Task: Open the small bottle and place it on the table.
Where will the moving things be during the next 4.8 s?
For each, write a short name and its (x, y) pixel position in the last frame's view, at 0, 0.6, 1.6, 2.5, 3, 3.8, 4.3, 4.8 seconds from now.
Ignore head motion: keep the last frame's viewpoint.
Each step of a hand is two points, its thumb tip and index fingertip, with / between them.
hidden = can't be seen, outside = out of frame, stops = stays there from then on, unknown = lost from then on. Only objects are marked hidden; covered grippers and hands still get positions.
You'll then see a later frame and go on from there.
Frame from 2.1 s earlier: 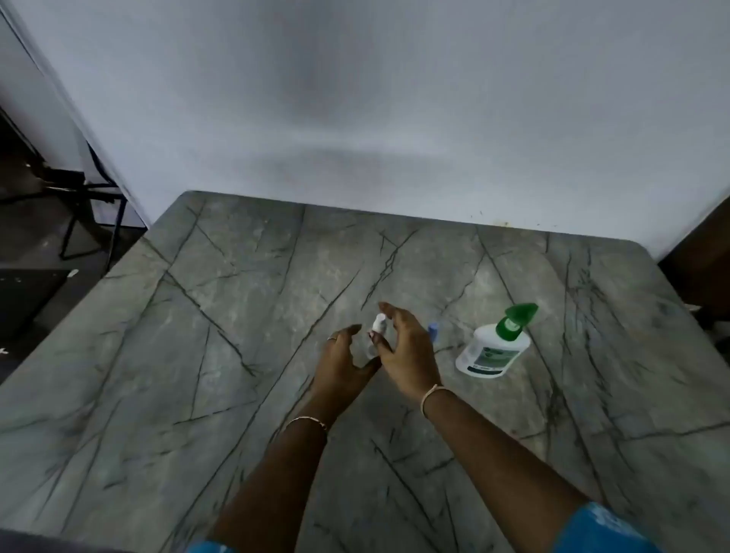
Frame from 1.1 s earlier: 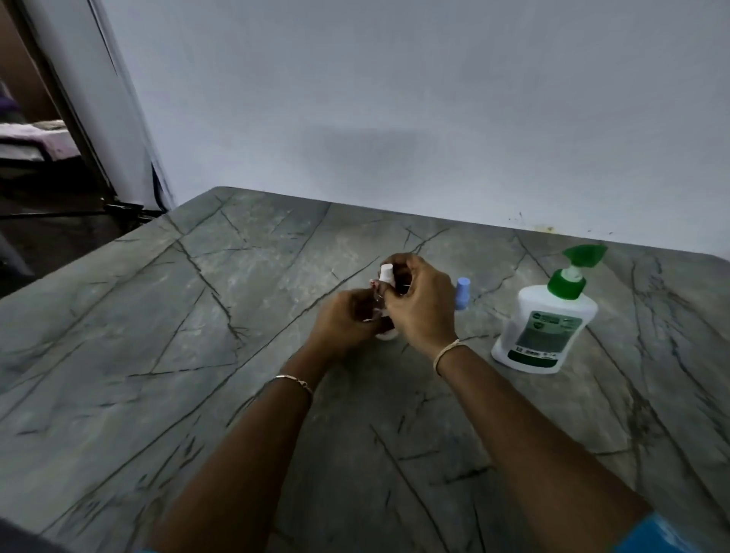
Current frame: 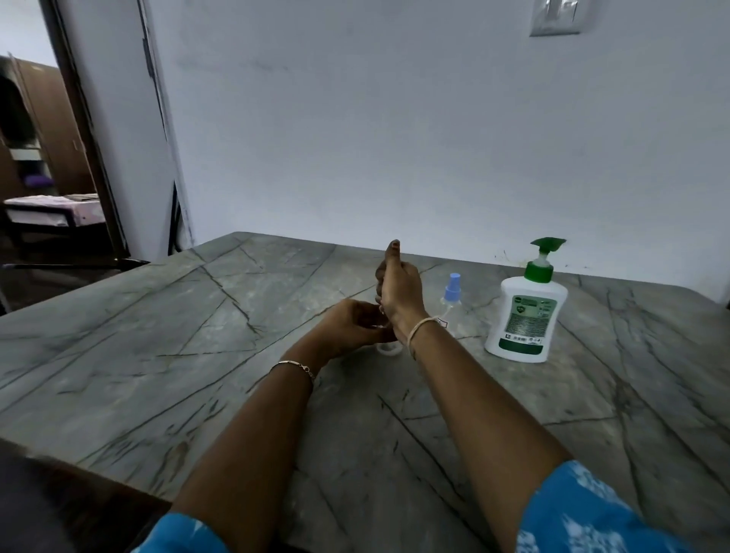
small clear plastic bottle: (389, 336) (390, 333) (389, 332) (389, 333) (389, 328) (393, 326) (403, 327) (421, 333)
white spray cap with tube: (388, 282) (393, 287) (393, 289) (394, 287) (427, 255) (475, 337) (470, 349) (471, 352)
left hand: (397, 335)/(392, 322) (402, 339)/(397, 322) (403, 335)/(395, 315) (410, 334)/(396, 320) (416, 336)/(398, 314) (409, 344)/(387, 314) (417, 342)/(399, 311) (431, 350)/(420, 315)
right hand: (391, 239)/(383, 282) (373, 290)/(398, 281) (376, 292)/(392, 279) (386, 300)/(397, 284) (415, 258)/(428, 245) (462, 340)/(471, 331) (462, 348)/(469, 345) (464, 332)/(480, 329)

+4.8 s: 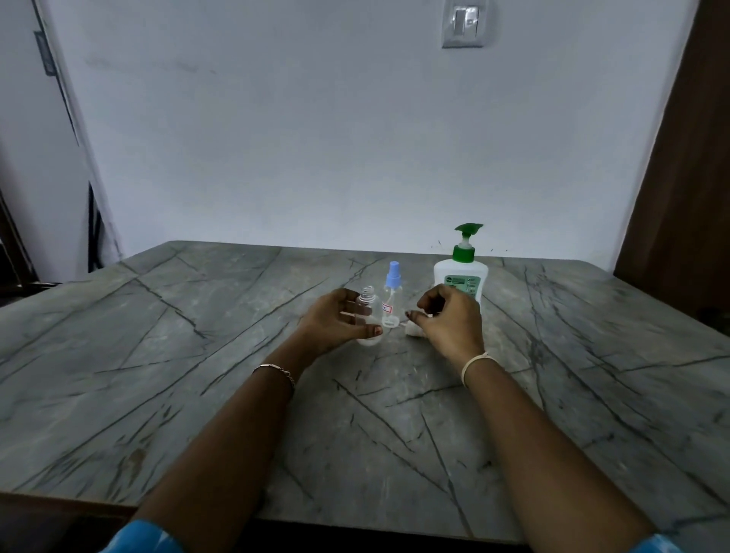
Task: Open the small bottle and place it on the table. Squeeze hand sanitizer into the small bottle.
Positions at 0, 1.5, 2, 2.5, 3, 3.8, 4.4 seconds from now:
small clear plastic bottle: (368, 318) (392, 322) (393, 323) (393, 318) (394, 319) (394, 325) (394, 326)
white and green sanitizer pump bottle: (460, 283) (459, 287) (463, 299) (475, 320) (470, 324) (463, 324) (470, 333)
left hand: (379, 332)/(366, 302) (406, 335)/(390, 304) (409, 334)/(392, 303) (410, 333)/(390, 297) (411, 333)/(391, 297) (408, 340)/(389, 300) (407, 339)/(389, 303)
right hand: (407, 313)/(420, 308) (438, 276)/(478, 215) (445, 279)/(457, 220) (436, 313)/(404, 257) (433, 321)/(398, 268) (416, 316)/(397, 273) (430, 341)/(395, 270)

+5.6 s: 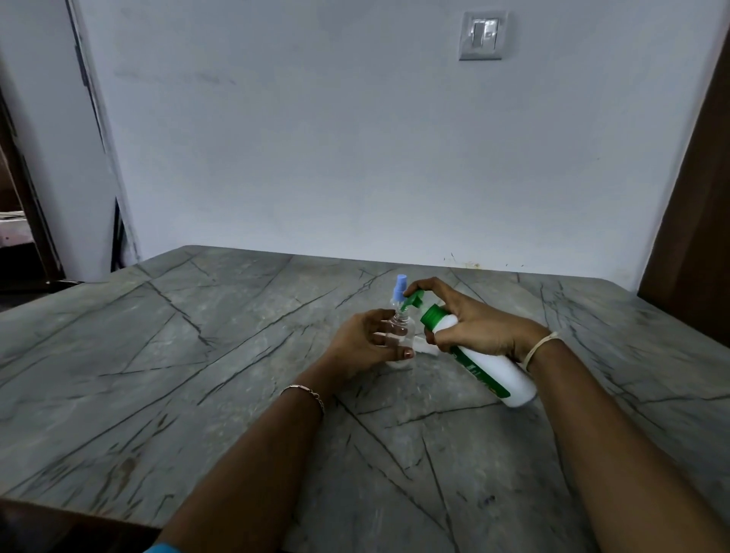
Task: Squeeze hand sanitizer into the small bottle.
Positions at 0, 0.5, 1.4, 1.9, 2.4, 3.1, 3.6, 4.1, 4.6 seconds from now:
left hand: (409, 354)/(395, 316) (414, 345)/(398, 312) (412, 332)/(406, 315) stops
right hand: (433, 338)/(405, 290) (430, 335)/(407, 292) (432, 341)/(402, 289) (427, 341)/(398, 285) (423, 340)/(403, 291) (424, 339)/(401, 293) (422, 340)/(402, 297) (419, 339)/(403, 296) (417, 344)/(400, 294)

